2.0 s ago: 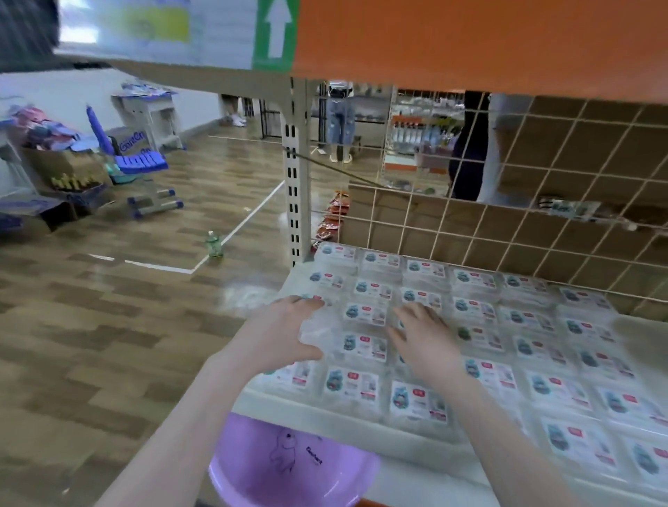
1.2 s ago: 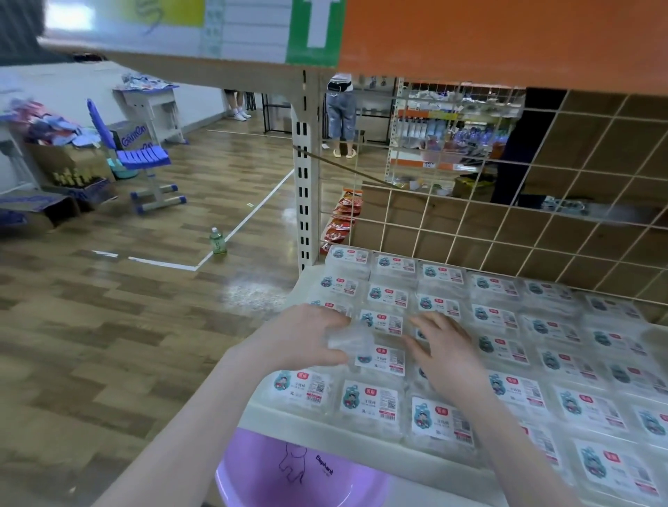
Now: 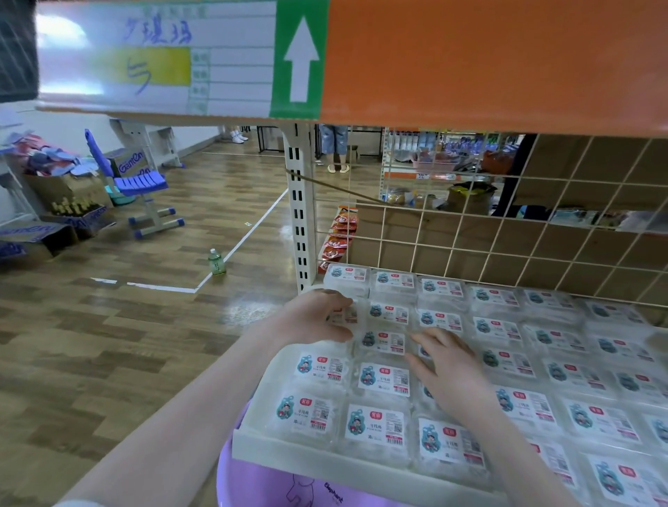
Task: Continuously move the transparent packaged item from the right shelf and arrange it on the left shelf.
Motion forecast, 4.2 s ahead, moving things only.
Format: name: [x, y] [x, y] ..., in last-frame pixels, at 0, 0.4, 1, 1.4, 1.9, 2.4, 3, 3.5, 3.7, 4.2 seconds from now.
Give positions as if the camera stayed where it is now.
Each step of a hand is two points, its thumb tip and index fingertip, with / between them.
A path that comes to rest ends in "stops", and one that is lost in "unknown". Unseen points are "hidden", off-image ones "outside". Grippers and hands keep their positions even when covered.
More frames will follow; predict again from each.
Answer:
clear rectangular plastic box with label: [340, 313] [345, 297] [349, 299] [351, 300] hidden hidden hidden hidden hidden hidden
left hand: [350, 332]/[351, 295] [351, 313]/[356, 292] [363, 311]/[366, 283] [475, 362]/[471, 326] outside outside outside outside outside outside
right hand: [405, 348]/[407, 324] [405, 347]/[406, 325] [447, 351]/[451, 333] outside outside unknown

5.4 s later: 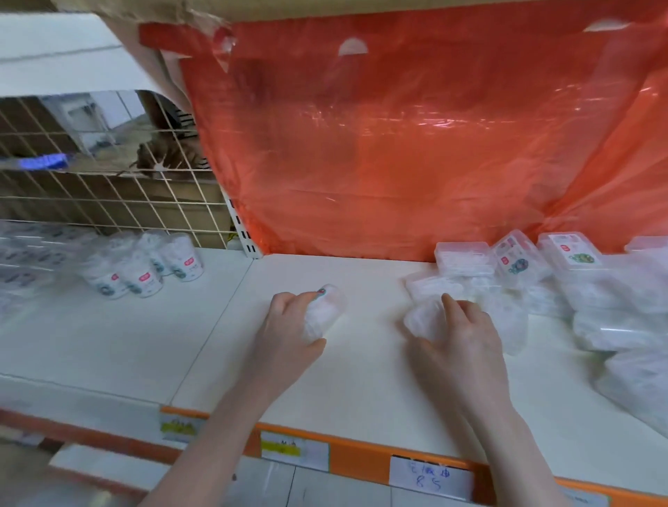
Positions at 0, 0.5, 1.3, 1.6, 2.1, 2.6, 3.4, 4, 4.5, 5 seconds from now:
clear cylindrical plastic jar: [323, 312] [185, 331] [47, 333] [124, 316] [154, 312] [159, 312] [157, 310] [168, 295] [174, 292] [170, 284]
clear rectangular plastic box with label: [428, 320] [278, 344] [160, 335] [209, 320] [215, 314] [223, 316] stops
left hand: [319, 339]/[319, 291] [172, 350]/[171, 300] [29, 349]/[44, 300] [106, 329]/[129, 287] [132, 318]/[171, 281] [145, 303]/[160, 277] [138, 302]/[171, 279] [158, 293]/[179, 265] [154, 281]/[187, 267] [164, 274]/[179, 252]
right hand: [416, 336]/[443, 297] [273, 363]/[293, 324] [167, 354]/[178, 325] [218, 330]/[226, 310] [226, 330]/[225, 321] [229, 330]/[241, 314] [226, 331]/[243, 307] [229, 330]/[241, 316] stops

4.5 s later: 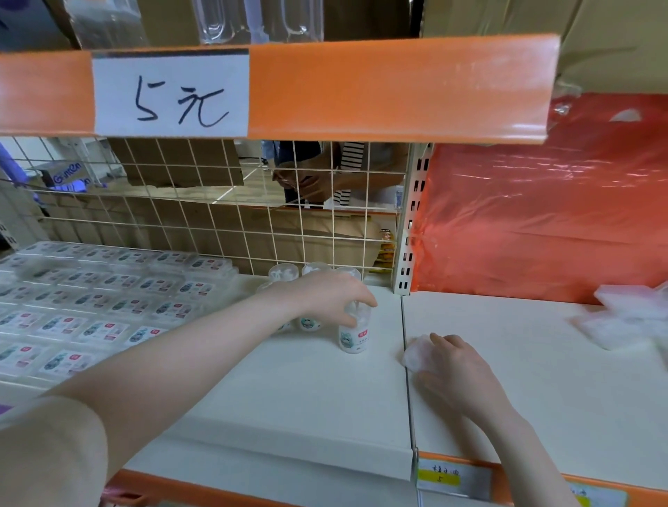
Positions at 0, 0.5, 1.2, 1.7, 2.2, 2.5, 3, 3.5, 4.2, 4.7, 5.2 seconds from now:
clear cylindrical plastic jar: [355, 327] [346, 318] [344, 316] [344, 317] [339, 313] [339, 313] [339, 313] hidden hidden hidden hidden
clear rectangular plastic box with label: [420, 354] [419, 354] [420, 355] [417, 367] [296, 396] [165, 409] [111, 350] [59, 299] [30, 294] [21, 280] [22, 289]
left hand: [353, 315]/[376, 302] [361, 308]/[362, 287] [350, 302]/[352, 289] [340, 318]/[341, 291] [174, 380]/[177, 333] [19, 427]/[28, 370] outside outside outside outside outside
right hand: [425, 369]/[432, 356] [424, 370]/[431, 354] [429, 368]/[431, 346] [424, 378]/[424, 347] [278, 415]/[307, 359] [150, 429]/[185, 377] [97, 366]/[131, 328] [53, 308]/[71, 283] [21, 303]/[43, 280] [3, 291]/[32, 267] [16, 295]/[44, 261]

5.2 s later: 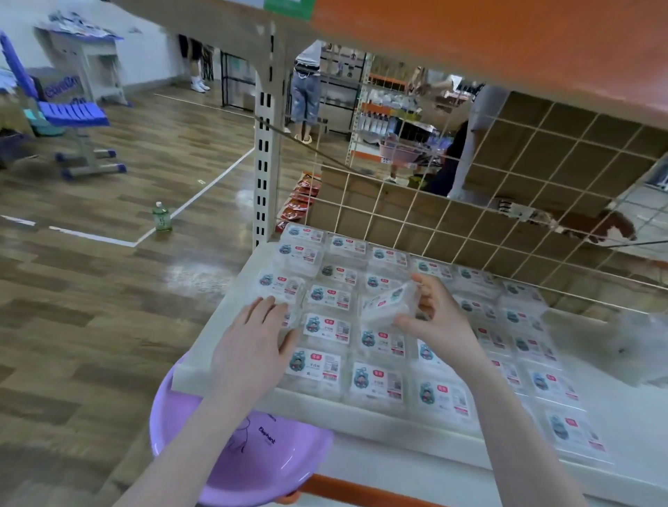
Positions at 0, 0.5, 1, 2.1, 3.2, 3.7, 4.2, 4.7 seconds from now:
clear rectangular plastic box with label: [389, 305] [389, 324] [386, 321] [383, 319] [340, 267] [343, 266] [343, 266] hidden
left hand: [291, 332]/[279, 313] [291, 328]/[281, 303] [292, 328]/[281, 304] [289, 328]/[281, 305] [292, 324]/[282, 302] [293, 324]/[281, 304] [336, 346]/[323, 326] [663, 495]/[628, 440]
right hand: [391, 314]/[407, 273] [397, 355]/[404, 303] [406, 347]/[367, 291] [386, 353]/[377, 296] [332, 275]/[345, 252] [343, 274]/[358, 259] [482, 376]/[495, 361] outside

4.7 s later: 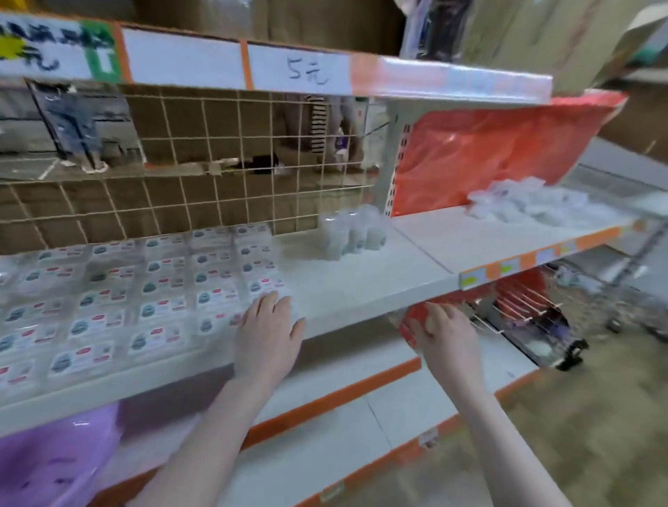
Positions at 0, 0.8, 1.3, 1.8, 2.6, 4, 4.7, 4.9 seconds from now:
clear rectangular plastic box with label: hidden [510, 217] [510, 217] [510, 217] [523, 223] [483, 252] [365, 367] [279, 381]
clear rectangular plastic box with label: hidden [559, 218] [559, 218] [559, 218] [560, 215] [532, 240] [424, 308] [355, 311]
left hand: [302, 314]/[290, 293] [502, 245]/[491, 231] [529, 224]/[515, 213] [535, 216]/[521, 206] [541, 220]/[521, 212] [507, 259]/[488, 235] [396, 392]/[385, 355] [310, 403]/[274, 356]
right hand: [417, 323]/[427, 311] [563, 262]/[569, 260] [586, 231]/[590, 224] [574, 220]/[573, 209] [563, 217]/[557, 204] [540, 245]/[527, 228] [434, 316]/[414, 289] [365, 323]/[345, 292]

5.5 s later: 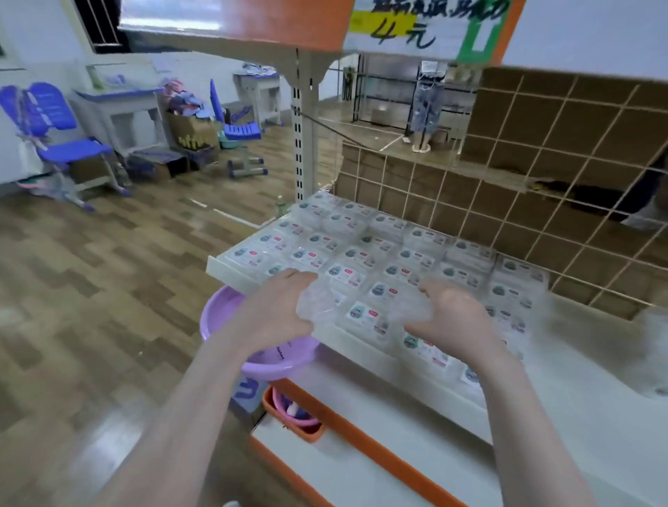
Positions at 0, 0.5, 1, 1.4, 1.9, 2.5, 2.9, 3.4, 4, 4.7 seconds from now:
clear rectangular plastic box with label: [316, 300] [310, 252] [313, 253] [313, 252] [315, 254] [316, 256] [316, 255] [347, 262] [395, 294] [389, 282]
clear rectangular plastic box with label: [409, 306] [368, 257] [364, 254] [366, 230] [394, 272] [381, 241] [377, 236] stops
left hand: [307, 321]/[316, 270] [298, 260]/[318, 229] [305, 263]/[319, 232] [309, 263]/[318, 230] [312, 263]/[321, 229] [310, 264]/[322, 231] [310, 264]/[322, 231] [342, 272]/[361, 237] [387, 301]/[407, 279] [404, 262]/[418, 264]
right hand: [406, 318]/[416, 282] [364, 266]/[383, 248] [356, 266]/[370, 242] [353, 242]/[370, 215] [394, 292]/[425, 262] [387, 252]/[397, 234] [384, 248]/[394, 229] [441, 293]/[454, 282] [459, 325]/[474, 315] [461, 323]/[474, 314]

